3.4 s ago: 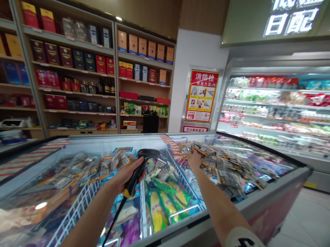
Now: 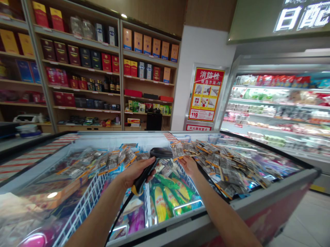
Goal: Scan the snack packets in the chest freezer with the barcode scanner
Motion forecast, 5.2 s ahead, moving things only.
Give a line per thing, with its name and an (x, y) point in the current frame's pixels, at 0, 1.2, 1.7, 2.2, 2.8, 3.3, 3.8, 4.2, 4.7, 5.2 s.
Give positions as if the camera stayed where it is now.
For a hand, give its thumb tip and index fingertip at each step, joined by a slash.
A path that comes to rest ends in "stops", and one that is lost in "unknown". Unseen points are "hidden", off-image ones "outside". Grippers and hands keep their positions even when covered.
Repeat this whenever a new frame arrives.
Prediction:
black and yellow barcode scanner: (150, 167) (123, 167) (146, 162) (150, 161) (147, 162) (148, 163) (150, 164) (145, 160) (117, 165) (105, 166)
clear orange-edged snack packet: (177, 150) (149, 159) hidden hidden hidden hidden hidden hidden hidden hidden
clear orange-edged snack packet: hidden hidden hidden hidden (187, 146) (180, 150) (176, 149) (175, 151) hidden hidden
left hand: (156, 158)/(156, 167) (133, 155)/(131, 166) (151, 152)/(151, 162) (155, 150)/(156, 159) (153, 151)/(154, 161) (154, 152)/(155, 162) (157, 154)/(157, 164) (149, 149)/(153, 157) (123, 152)/(126, 162) (111, 153)/(115, 164)

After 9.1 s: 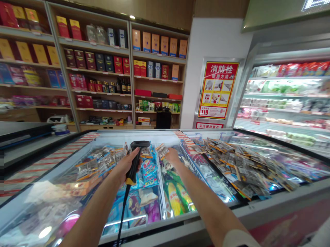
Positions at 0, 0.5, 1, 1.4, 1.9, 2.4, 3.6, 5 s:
black and yellow barcode scanner: (135, 160) (150, 157) (157, 159) (153, 160) (155, 162) (154, 161) (160, 159) (163, 162)
clear orange-edged snack packet: hidden hidden (201, 145) (193, 145) (189, 147) (188, 149) hidden hidden
left hand: (140, 148)/(141, 156) (154, 147)/(155, 156) (162, 149)/(162, 159) (157, 150)/(159, 159) (159, 151)/(162, 161) (157, 151)/(159, 160) (165, 149)/(166, 157) (167, 151)/(169, 160)
right hand: (166, 154)/(165, 153) (190, 149)/(190, 146) (198, 154)/(200, 152) (194, 152)/(196, 146) (191, 154)/(194, 148) (191, 155)/(193, 148) (216, 144)/(219, 142) unknown

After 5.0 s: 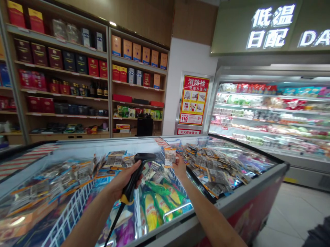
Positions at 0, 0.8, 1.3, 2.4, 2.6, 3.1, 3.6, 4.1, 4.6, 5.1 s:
black and yellow barcode scanner: (136, 174) (140, 171) (144, 170) (105, 175) (116, 174) (145, 175) (136, 176) (132, 177) (138, 178) (138, 177)
clear orange-edged snack packet: hidden (169, 158) (169, 159) (125, 166) (130, 163) (130, 163) (130, 163) hidden hidden hidden
clear orange-edged snack packet: hidden hidden hidden hidden hidden (199, 160) (188, 154) (167, 157) stops
left hand: (141, 162)/(143, 170) (144, 158)/(148, 166) (147, 157)/(150, 166) (112, 161)/(114, 172) (122, 161)/(124, 170) (150, 164)/(151, 172) (142, 164)/(143, 171) (138, 163)/(140, 173) (144, 164)/(147, 174) (144, 163)/(147, 174)

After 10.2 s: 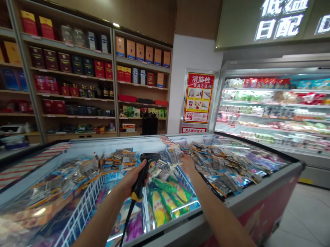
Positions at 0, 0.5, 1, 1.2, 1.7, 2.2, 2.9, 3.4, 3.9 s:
black and yellow barcode scanner: (142, 172) (144, 175) (137, 173) (137, 172) (141, 175) (142, 176) (147, 172) (136, 168) (115, 172)
clear orange-edged snack packet: (175, 154) (174, 154) (175, 153) (173, 163) (175, 153) (174, 153) (175, 153) (171, 155) hidden
left hand: (146, 161)/(149, 170) (147, 162)/(151, 170) (142, 161)/(145, 169) (140, 161)/(145, 169) (144, 161)/(149, 170) (145, 161)/(150, 169) (147, 158)/(154, 166) (139, 156)/(145, 165) (118, 159)/(123, 167)

